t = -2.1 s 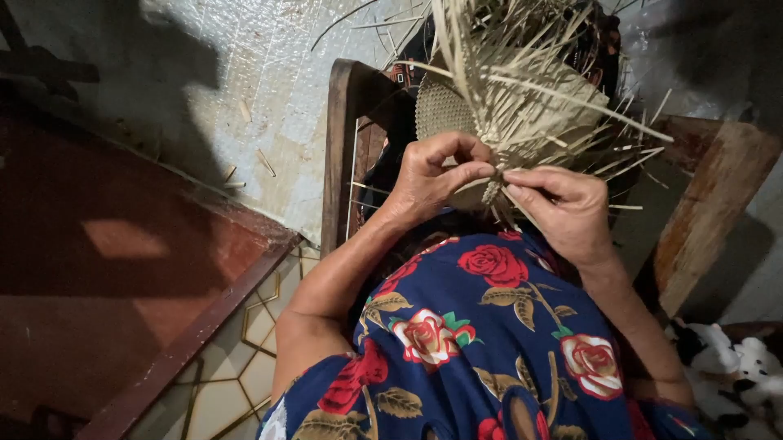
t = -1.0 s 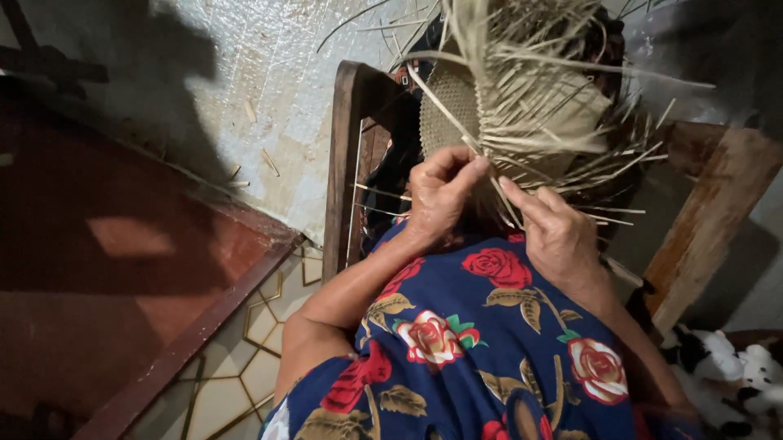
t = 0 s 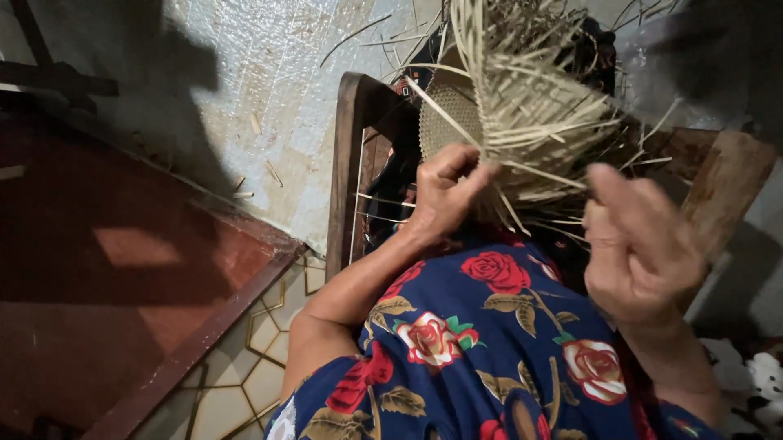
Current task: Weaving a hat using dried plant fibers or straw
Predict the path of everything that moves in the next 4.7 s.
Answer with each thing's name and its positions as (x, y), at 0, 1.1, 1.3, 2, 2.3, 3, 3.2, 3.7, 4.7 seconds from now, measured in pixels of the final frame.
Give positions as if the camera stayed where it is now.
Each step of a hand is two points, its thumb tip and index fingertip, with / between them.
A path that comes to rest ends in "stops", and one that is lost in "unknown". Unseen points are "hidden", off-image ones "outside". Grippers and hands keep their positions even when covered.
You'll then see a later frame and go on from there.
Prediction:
thin weaving awl: hidden (629, 257) (611, 268) hidden hidden (603, 257) (605, 255) (610, 252) hidden
left hand: (493, 162)/(485, 172) (487, 163)/(487, 175) (482, 161)/(483, 174) (500, 157)/(497, 173) (498, 159)/(494, 174) (480, 171)/(486, 170) (480, 172)/(499, 173) (496, 191)/(505, 186) (488, 181)/(484, 175)
right hand: (593, 202)/(600, 172) (528, 196)/(495, 178) (518, 196)/(499, 170) (521, 190)/(512, 170) (517, 189)/(507, 170) (510, 191)/(503, 180) (517, 193)/(508, 186) (527, 199)/(511, 200) (512, 190)/(503, 180)

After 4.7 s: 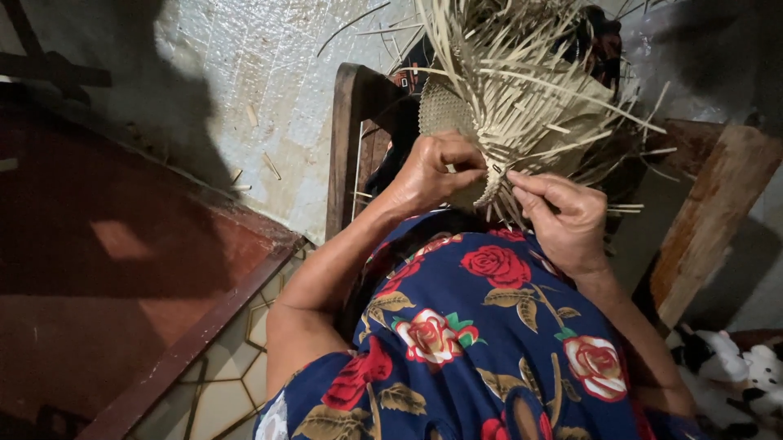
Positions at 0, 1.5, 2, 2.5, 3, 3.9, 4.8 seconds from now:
thin weaving awl: hidden hidden (618, 264) hidden hidden (632, 247) (631, 260)
left hand: (490, 177)/(486, 171) (438, 159)/(430, 167) (490, 160)/(474, 164) (493, 158)/(479, 169) (497, 160)/(490, 154) (481, 138)/(478, 164) (499, 150)/(489, 169)
right hand: (515, 187)/(506, 176) (513, 180)/(500, 167) (524, 201)/(499, 178) (564, 227)/(546, 203) (516, 181)/(501, 161) (520, 186)/(498, 164) (524, 187)/(500, 169)

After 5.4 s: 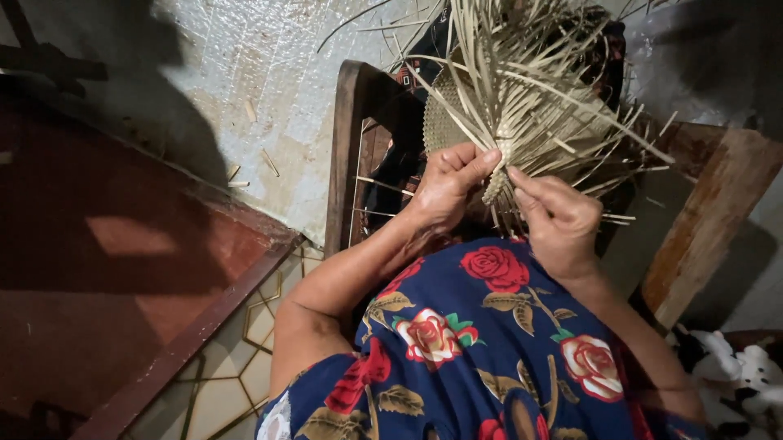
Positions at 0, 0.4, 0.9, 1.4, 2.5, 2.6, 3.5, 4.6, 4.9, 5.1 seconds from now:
thin weaving awl: hidden hidden hidden (613, 247) (613, 241) (614, 241) (620, 232) (609, 256) (631, 276) (650, 293)
left hand: (498, 153)/(489, 174) (498, 157)/(488, 177) (508, 180)/(496, 176) (479, 166)/(473, 140) (493, 173)/(486, 164) (492, 176)/(487, 167) (496, 178)/(487, 168) (492, 162)/(483, 163) (486, 148)/(476, 154) (487, 147)/(480, 149)
right hand: (517, 190)/(510, 171) (525, 187)/(509, 173) (517, 185)/(510, 170) (511, 182)/(504, 176) (510, 184)/(502, 175) (508, 184)/(502, 175) (508, 184)/(503, 178) (522, 191)/(496, 167) (542, 211)/(510, 185) (556, 229)/(523, 207)

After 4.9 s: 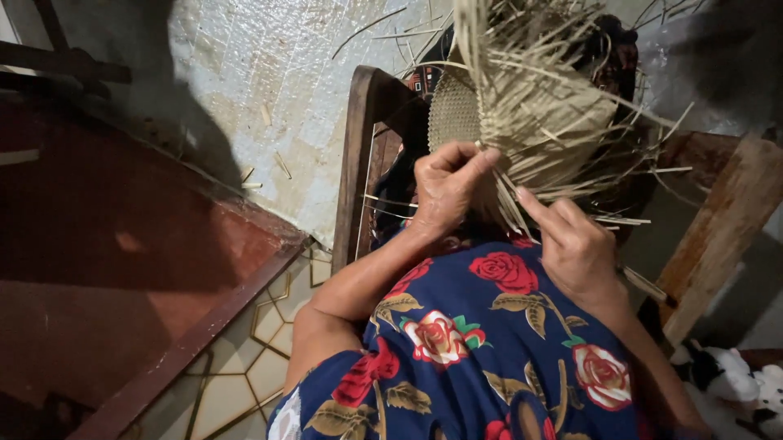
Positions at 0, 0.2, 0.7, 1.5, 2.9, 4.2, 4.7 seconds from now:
thin weaving awl: (639, 281) (657, 299) (651, 285) (639, 258) hidden (620, 257) (621, 258)
left hand: (495, 151)/(485, 156) (496, 149)/(488, 151) (513, 173)/(508, 159) (490, 151)/(487, 170) (499, 159)/(488, 184) (501, 180)/(510, 178) (504, 176)/(495, 171)
right hand: (549, 214)/(518, 187) (563, 233)/(531, 209) (585, 204)/(582, 171) (529, 188)/(502, 166) (520, 192)/(512, 175) (529, 193)/(520, 181) (525, 188)/(514, 177)

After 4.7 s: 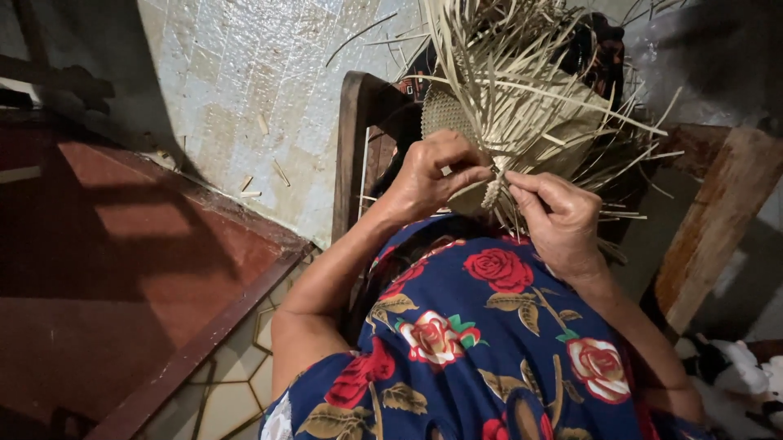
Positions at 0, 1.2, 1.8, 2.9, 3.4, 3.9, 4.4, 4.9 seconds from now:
partly woven straw hat: (514, 116) (513, 118) (513, 115) (508, 114) (516, 118) (593, 153) (592, 147) (528, 106)
left hand: (492, 174)/(483, 170) (496, 175)/(489, 167) (491, 182)/(478, 179) (485, 156)/(472, 169) (488, 146)/(486, 145) (555, 186)/(548, 187) (554, 175)/(535, 188) (479, 143)/(474, 161)
right hand: (513, 185)/(503, 175) (507, 186)/(499, 176) (510, 183)/(496, 168) (588, 229)/(593, 198) (499, 218)/(502, 189) (557, 246)/(558, 252) (599, 223)/(599, 198) (517, 183)/(506, 162)

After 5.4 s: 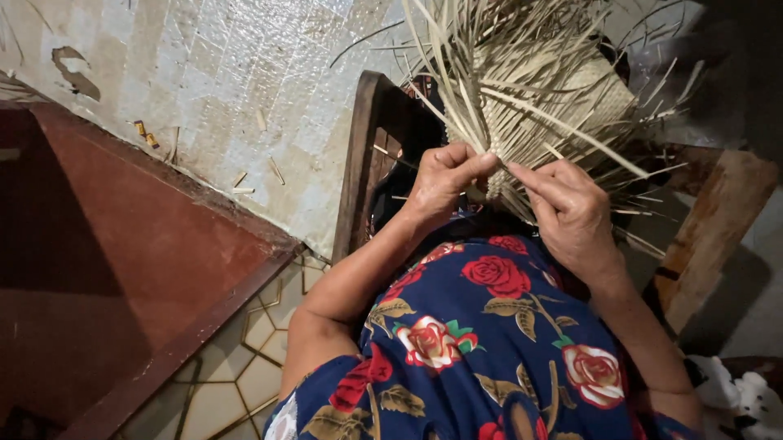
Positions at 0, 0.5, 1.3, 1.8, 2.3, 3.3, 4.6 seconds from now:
thin weaving awl: (636, 240) (639, 246) (635, 248) (632, 258) (632, 257) (613, 252) hidden
left hand: (495, 156)/(485, 174) (484, 146)/(483, 170) (487, 148)/(485, 173) (492, 150)/(485, 177) (501, 166)/(495, 181) (504, 167)/(506, 179) (503, 175)/(515, 174)
right hand: (529, 184)/(509, 166) (528, 186)/(509, 172) (531, 189)/(504, 177) (529, 193)/(505, 175) (535, 193)/(514, 176) (520, 187)/(513, 179) (528, 187)/(522, 178)

